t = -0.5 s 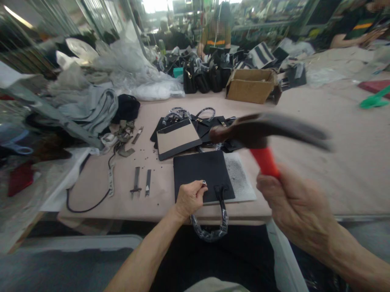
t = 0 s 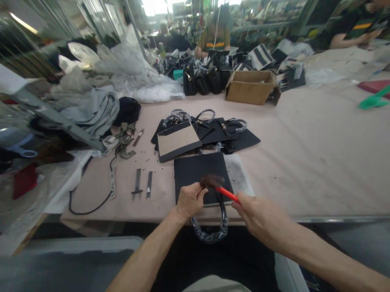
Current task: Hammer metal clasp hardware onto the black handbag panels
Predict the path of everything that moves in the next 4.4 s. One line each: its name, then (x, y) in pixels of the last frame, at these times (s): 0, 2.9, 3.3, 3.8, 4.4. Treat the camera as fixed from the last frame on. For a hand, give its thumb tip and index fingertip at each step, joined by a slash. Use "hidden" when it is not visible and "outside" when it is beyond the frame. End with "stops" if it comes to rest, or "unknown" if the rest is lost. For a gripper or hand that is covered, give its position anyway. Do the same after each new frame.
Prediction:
claw hammer with red and black handle: (232, 196) (271, 185) stops
black handbag panel with clasp and tan backing: (179, 140) (179, 140) (183, 135) (179, 122) (162, 115)
thin round metal punch: (203, 187) (167, 173) stops
right hand: (240, 196)/(247, 208) (224, 181)/(222, 174) stops

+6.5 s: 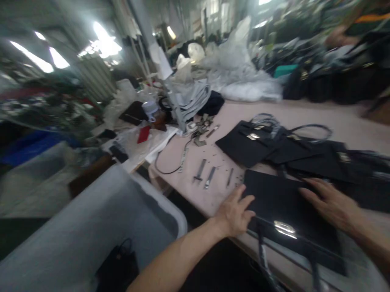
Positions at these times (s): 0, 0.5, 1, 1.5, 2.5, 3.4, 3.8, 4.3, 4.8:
black handbag panel with clasp and tan backing: (289, 215) (284, 216) (280, 209) stops
two-pronged metal punch: (200, 172) (200, 172) (200, 172) (200, 172) (205, 168) (239, 209) (236, 208) (233, 204) (240, 205)
left hand: (256, 215)/(254, 198) (248, 214)/(252, 199) (245, 215)/(249, 195) (243, 225)/(244, 198) (211, 178)/(205, 176) (248, 214)/(250, 211) (247, 214)/(249, 211) (243, 211)/(244, 208) (249, 211)/(251, 209)
right hand: (302, 191)/(292, 183) (302, 190)/(305, 180) (268, 244)/(282, 215) (271, 241)/(282, 214) stops

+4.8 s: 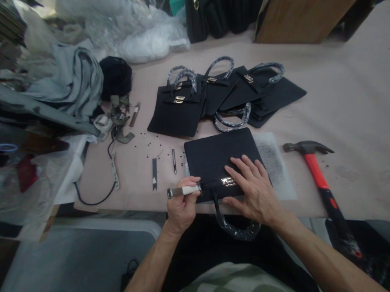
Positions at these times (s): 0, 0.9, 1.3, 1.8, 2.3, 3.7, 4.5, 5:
black handbag panel with clasp and tan backing: (223, 163) (229, 176) (231, 181) (234, 185) (227, 182) (230, 185) (234, 167) (229, 173)
two-pronged metal punch: (184, 191) (182, 194) (183, 193) (180, 199) (174, 209) (184, 206) (191, 183) (200, 197)
left hand: (196, 189)/(196, 186) (195, 195)/(197, 191) (195, 194)/(196, 189) (194, 199)/(195, 193) (190, 208)/(191, 201) (197, 209)/(198, 202) (200, 187)/(202, 182) (205, 195)/(208, 192)
right hand: (223, 196)/(226, 167) (272, 204)/(272, 194) (242, 231)/(230, 218) (217, 222)/(218, 222) (220, 228)/(214, 201) (216, 228)/(217, 230) (210, 198)/(211, 208) (226, 221)/(221, 218)

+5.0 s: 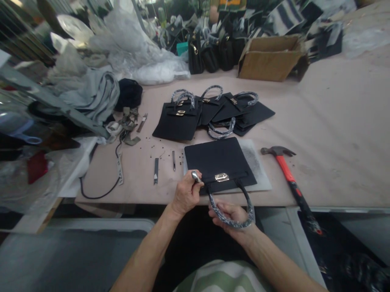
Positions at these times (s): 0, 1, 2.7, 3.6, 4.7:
claw hammer with red and black handle: (289, 176) (325, 146) hidden (306, 173) (306, 173)
black handbag panel with clasp and tan backing: (218, 165) (218, 165) (218, 165) (217, 176) (213, 179)
two-pronged metal punch: (196, 178) (199, 173) (198, 174) (222, 168) (217, 172)
left hand: (199, 181)/(202, 178) (200, 182)/(204, 179) (201, 182)/(204, 178) (232, 174)/(233, 173) (227, 178)/(227, 178)
right hand: (216, 205)/(212, 204) (309, 153)/(299, 164) unknown

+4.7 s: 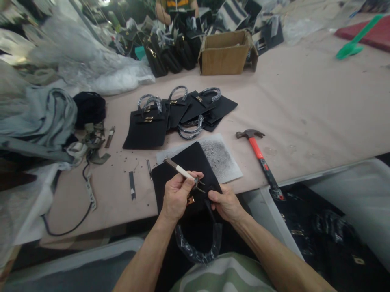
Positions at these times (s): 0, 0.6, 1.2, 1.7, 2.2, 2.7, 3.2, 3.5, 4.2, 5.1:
claw hammer with red and black handle: (259, 155) (259, 155) (259, 155) (259, 155) (259, 155) (261, 154) (272, 172) (269, 182) (258, 153) (256, 152)
black handbag panel with clasp and tan backing: (185, 180) (181, 182) (182, 181) (177, 174) (176, 175) (176, 175) (176, 175) (176, 175) (176, 175) (176, 172)
two-pronged metal punch: (184, 173) (184, 173) (185, 170) (190, 163) (199, 172) (199, 171) (201, 170) (201, 171) (201, 168) (121, 176)
left hand: (193, 177)/(196, 176) (194, 179)/(197, 175) (194, 177)/(197, 172) (196, 171)/(200, 167) (201, 177)/(204, 175) (200, 177)/(203, 176) (200, 177)/(203, 176) (201, 177)/(203, 176) (202, 177)/(202, 176) (120, 184)/(121, 187)
right hand: (208, 193)/(209, 198) (206, 197)/(205, 198) (206, 193)/(207, 199) (200, 183)/(204, 188) (245, 169)/(245, 167) (254, 155)/(257, 158) (268, 182)/(279, 194) (274, 187)/(288, 199) (257, 155)/(260, 164) (202, 180)/(196, 177)

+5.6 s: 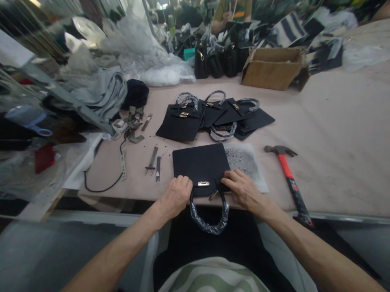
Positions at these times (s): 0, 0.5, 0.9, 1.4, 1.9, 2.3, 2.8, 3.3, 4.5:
flat dark metal chisel: (158, 169) (158, 169) (158, 169) (158, 169) (162, 170) (166, 174) (184, 168) (195, 173) (200, 175)
left hand: (182, 190)/(188, 191) (179, 195)/(190, 192) (188, 196)/(192, 174) (162, 171)/(160, 168) (159, 179)/(159, 179) (170, 175)/(168, 174) (190, 169)/(188, 168) (199, 176)/(202, 172) (203, 177)/(207, 175)
right hand: (233, 185)/(221, 183) (233, 186)/(222, 187) (235, 189)/(221, 176) (237, 189)/(222, 174) (237, 192)/(221, 175) stops

